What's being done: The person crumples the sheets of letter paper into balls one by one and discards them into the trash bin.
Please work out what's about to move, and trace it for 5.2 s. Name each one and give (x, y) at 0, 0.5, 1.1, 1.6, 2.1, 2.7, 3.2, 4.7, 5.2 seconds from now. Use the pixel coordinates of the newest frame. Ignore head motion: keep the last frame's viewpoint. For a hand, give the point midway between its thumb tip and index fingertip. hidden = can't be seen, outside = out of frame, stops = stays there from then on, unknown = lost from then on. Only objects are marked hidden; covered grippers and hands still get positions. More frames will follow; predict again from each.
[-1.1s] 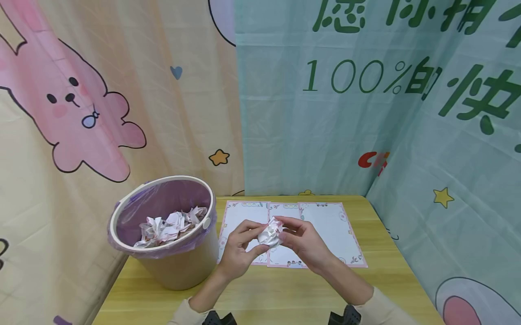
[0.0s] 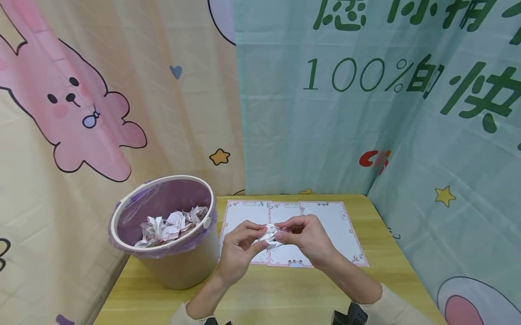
crumpled letter paper ball: (271, 236) (273, 235) (276, 224) (272, 211) (246, 181) (196, 172) (176, 175) hidden hidden
left hand: (267, 240) (268, 239) (272, 226) (263, 213) (179, 193) (106, 229) (112, 233) (105, 226) (140, 223)
right hand: (272, 234) (273, 233) (278, 222) (273, 208) (249, 179) (198, 170) (178, 172) (246, 198) (286, 198)

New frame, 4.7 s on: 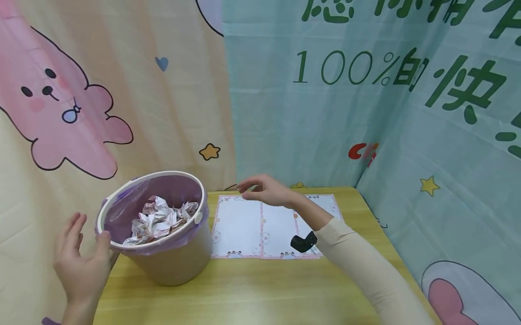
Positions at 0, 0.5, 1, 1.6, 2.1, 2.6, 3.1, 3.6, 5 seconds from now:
pink-bordered letter paper sheet: (322, 209) (322, 209) (322, 209) (322, 209) (322, 209) (322, 209) (313, 213) (314, 216) (316, 211)
left hand: (90, 224) (128, 220) (208, 219) (274, 227) (294, 236) (306, 241) (309, 248) (309, 248) (305, 238)
right hand: (238, 193) (277, 192) (303, 189) (323, 190) (338, 207) (342, 228) stops

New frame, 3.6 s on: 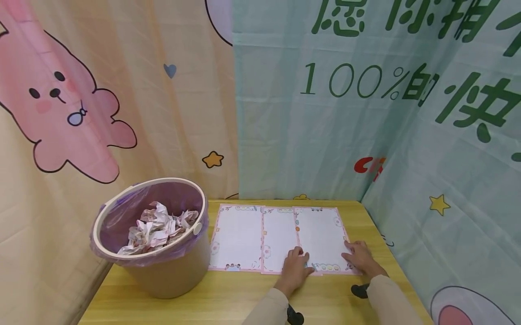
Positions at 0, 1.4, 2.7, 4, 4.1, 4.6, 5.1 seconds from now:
pink-bordered letter paper sheet: (323, 239) (326, 234) (338, 231) (300, 247) stops
left hand: (311, 264) (308, 254) (298, 253) (271, 232) (270, 230) (266, 221) (266, 225)
right hand: (345, 249) (346, 248) (352, 232) (324, 224) (321, 225) (319, 224) (317, 225)

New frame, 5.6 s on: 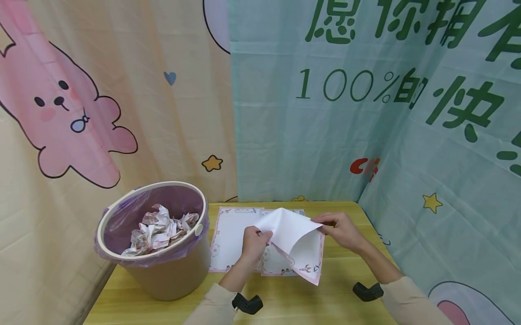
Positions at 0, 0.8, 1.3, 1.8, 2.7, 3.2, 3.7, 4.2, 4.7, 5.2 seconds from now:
pink-bordered letter paper sheet: (290, 236) (282, 234) (282, 231) (276, 228) (264, 226) (262, 230) (274, 235) (281, 236) (287, 246) (284, 248)
left hand: (270, 233) (278, 238) (279, 236) (279, 233) (253, 226) (247, 229) (266, 239) (279, 245) (288, 250) (282, 248)
right hand: (312, 226) (296, 238) (292, 239) (282, 242) (300, 231) (298, 244) (297, 239) (301, 227) (296, 234) (288, 238)

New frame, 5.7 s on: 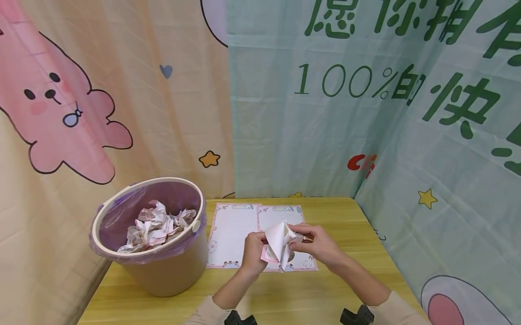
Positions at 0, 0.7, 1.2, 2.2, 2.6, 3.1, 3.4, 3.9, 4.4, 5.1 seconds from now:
pink-bordered letter paper sheet: (281, 244) (281, 242) (287, 239) (280, 251) (276, 251) (273, 247) (276, 247) (281, 247) (278, 255) (277, 254)
left hand: (277, 242) (275, 241) (274, 239) (280, 262) (275, 248) (266, 241) (270, 240) (270, 254) (269, 260) (268, 266)
right hand: (285, 238) (285, 235) (293, 230) (286, 239) (275, 244) (272, 240) (277, 238) (282, 241) (274, 252) (272, 251)

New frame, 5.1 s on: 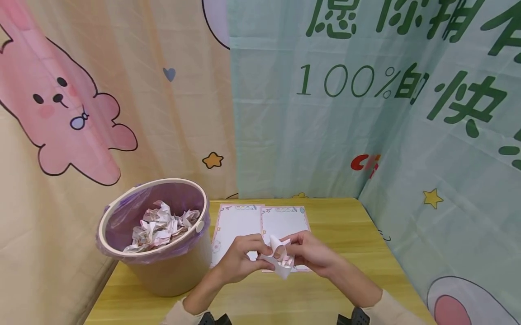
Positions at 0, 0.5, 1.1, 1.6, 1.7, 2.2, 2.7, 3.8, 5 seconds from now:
pink-bordered letter paper sheet: (279, 255) (281, 251) (278, 253) (274, 258) (273, 257) (285, 241) (278, 259) (283, 264) (273, 244)
left hand: (271, 266) (267, 261) (267, 259) (267, 264) (267, 261) (275, 247) (271, 254) (277, 272) (264, 251)
right hand: (274, 251) (281, 249) (278, 250) (275, 262) (274, 259) (292, 240) (285, 254) (282, 260) (282, 244)

